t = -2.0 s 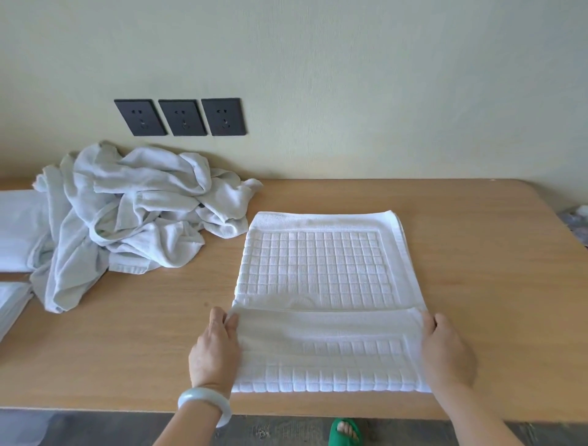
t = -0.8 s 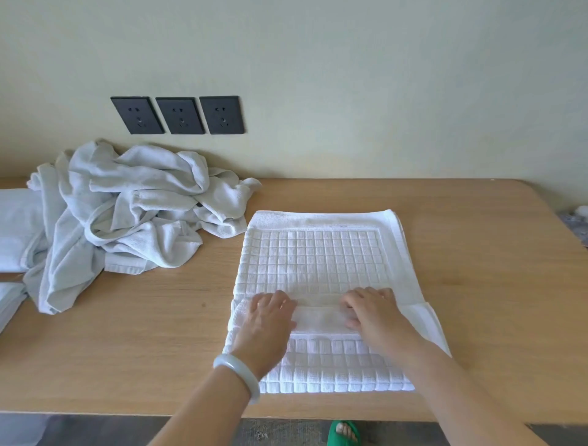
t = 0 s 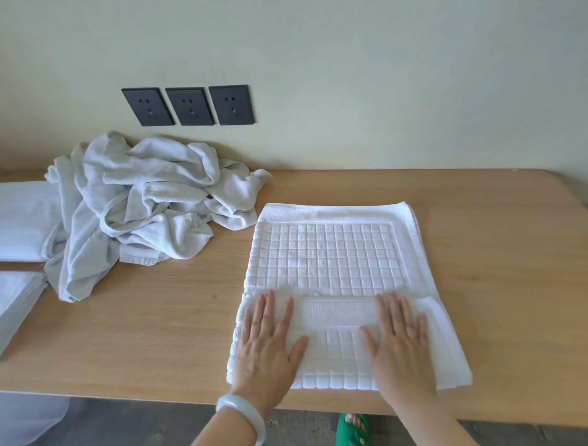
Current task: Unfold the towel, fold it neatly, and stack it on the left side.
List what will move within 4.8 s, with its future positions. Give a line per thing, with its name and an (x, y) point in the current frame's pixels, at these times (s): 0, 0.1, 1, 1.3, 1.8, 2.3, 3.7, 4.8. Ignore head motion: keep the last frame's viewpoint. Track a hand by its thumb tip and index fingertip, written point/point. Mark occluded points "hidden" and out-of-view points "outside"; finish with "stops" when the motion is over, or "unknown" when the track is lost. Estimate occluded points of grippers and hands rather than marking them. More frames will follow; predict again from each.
white grid-patterned towel: (340, 296) (341, 296) (335, 296) (335, 296) (333, 282) (340, 307) (334, 310) (362, 285)
left hand: (303, 336)/(285, 299) (296, 334)/(272, 300) (273, 280)/(256, 254) (283, 244)/(263, 213) (271, 207)/(266, 205) (248, 275)/(247, 263) (258, 354)/(254, 322) (314, 332)/(299, 300)
right hand: (366, 326)/(385, 294) (389, 327)/(412, 299) (403, 280)/(412, 253) (370, 243)/(363, 233) (384, 207)/(384, 204) (458, 288)/(441, 285) (406, 319)/(410, 290) (374, 329)/(395, 310)

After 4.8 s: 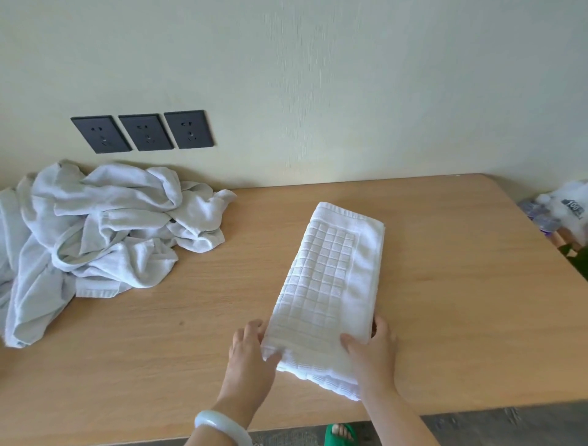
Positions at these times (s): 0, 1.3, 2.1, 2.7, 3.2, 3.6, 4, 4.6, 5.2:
white grid-patterned towel: (327, 296) (300, 312) (296, 310) (298, 313) (300, 311) (300, 308) (297, 310) (297, 307) (302, 307)
left hand: (282, 348)/(266, 317) (250, 304)/(240, 272) (268, 288)/(258, 265) (222, 289)/(205, 263) (236, 279)/(232, 271) (237, 277)/(234, 266) (226, 261)/(222, 267) (250, 278)/(237, 255) (252, 291)/(242, 263)
right hand: (341, 338)/(359, 317) (360, 276)/(370, 255) (336, 268)/(349, 241) (333, 280)/(328, 267) (368, 267)/(373, 269) (367, 263)/(385, 269) (375, 261)/(380, 270) (339, 278)/(347, 254) (383, 273)/(389, 253)

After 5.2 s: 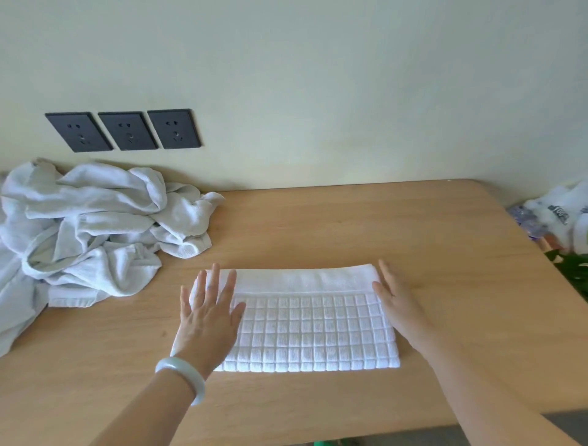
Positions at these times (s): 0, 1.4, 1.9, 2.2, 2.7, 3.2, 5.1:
white grid-patterned towel: (292, 319) (292, 319) (288, 318) (286, 308) (198, 258) (170, 133) outside
left hand: (239, 301)/(229, 270) (310, 316)/(313, 279) (372, 318)/(381, 285) (352, 280)/(340, 268) (214, 203)/(200, 195) outside outside
right hand: (375, 281)/(381, 260) (391, 340)/(394, 349) (393, 331)/(404, 335) (351, 290)/(346, 286) (294, 275)/(284, 268) (296, 204)/(255, 220) unknown

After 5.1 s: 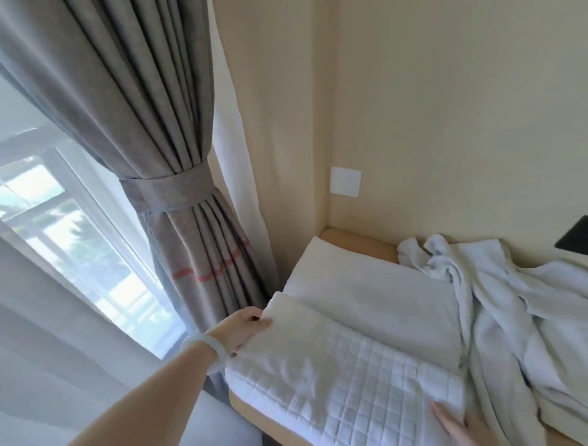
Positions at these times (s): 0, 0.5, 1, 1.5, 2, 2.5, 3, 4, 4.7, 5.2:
white grid-patterned towel: (345, 382) (339, 389) (333, 389) (335, 392) (332, 392) (343, 370) (343, 370) hidden hidden hidden
plain white hand towel: (556, 294) (556, 294) (556, 294) (556, 294) (556, 294) (556, 294) (556, 294) (577, 313) outside outside
left hand: (274, 319)/(273, 323) (251, 347)/(256, 321) (250, 353)/(253, 332) (256, 342)/(260, 317) (316, 369)/(324, 335) (313, 365)/(320, 333) (462, 377)/(449, 358) (551, 316)/(535, 286) outside outside

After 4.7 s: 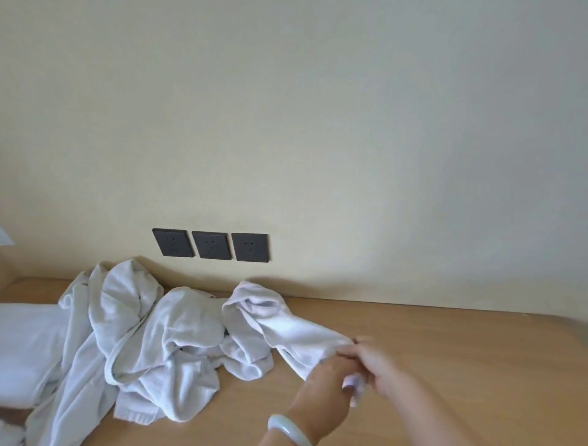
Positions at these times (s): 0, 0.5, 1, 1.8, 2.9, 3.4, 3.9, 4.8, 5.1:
plain white hand towel: (289, 331) (383, 352) (394, 384) (403, 294) (419, 390) (397, 429) (384, 428) outside outside
left hand: (352, 389)/(373, 389) (352, 421)/(353, 395) (376, 372)/(387, 386) (335, 280)/(337, 277) (242, 390)/(244, 379) (373, 375)/(374, 403) (380, 388)/(387, 394) (388, 379)/(394, 366) (382, 387)/(399, 366)
right hand: (335, 355)/(336, 355) (414, 375)/(411, 358) (418, 397)/(412, 401) (503, 338)/(498, 336) (536, 408)/(549, 395) (398, 418)/(388, 413) (386, 389)/(393, 406) (408, 379)/(411, 394) (404, 394)/(397, 394)

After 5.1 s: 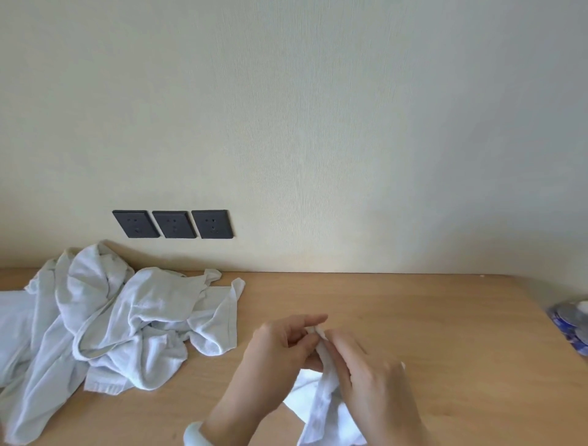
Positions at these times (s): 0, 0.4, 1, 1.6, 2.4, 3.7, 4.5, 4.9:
plain white hand towel: (322, 400) (323, 397) (309, 300) (306, 309) (302, 306) (268, 301) (310, 263) (319, 266)
left hand: (312, 337)/(329, 318) (311, 330)/(328, 326) (231, 224)/(235, 232) (220, 220)/(220, 229) (289, 225)/(285, 229) (255, 233)/(259, 238) (210, 198)/(203, 212) (224, 197)/(217, 199)
right hand: (329, 341)/(327, 343) (332, 341)/(323, 337) (431, 297)/(425, 286) (415, 265)/(418, 266) (345, 248)/(346, 245) (320, 318)/(310, 310) (420, 217)/(415, 195) (431, 198)/(429, 204)

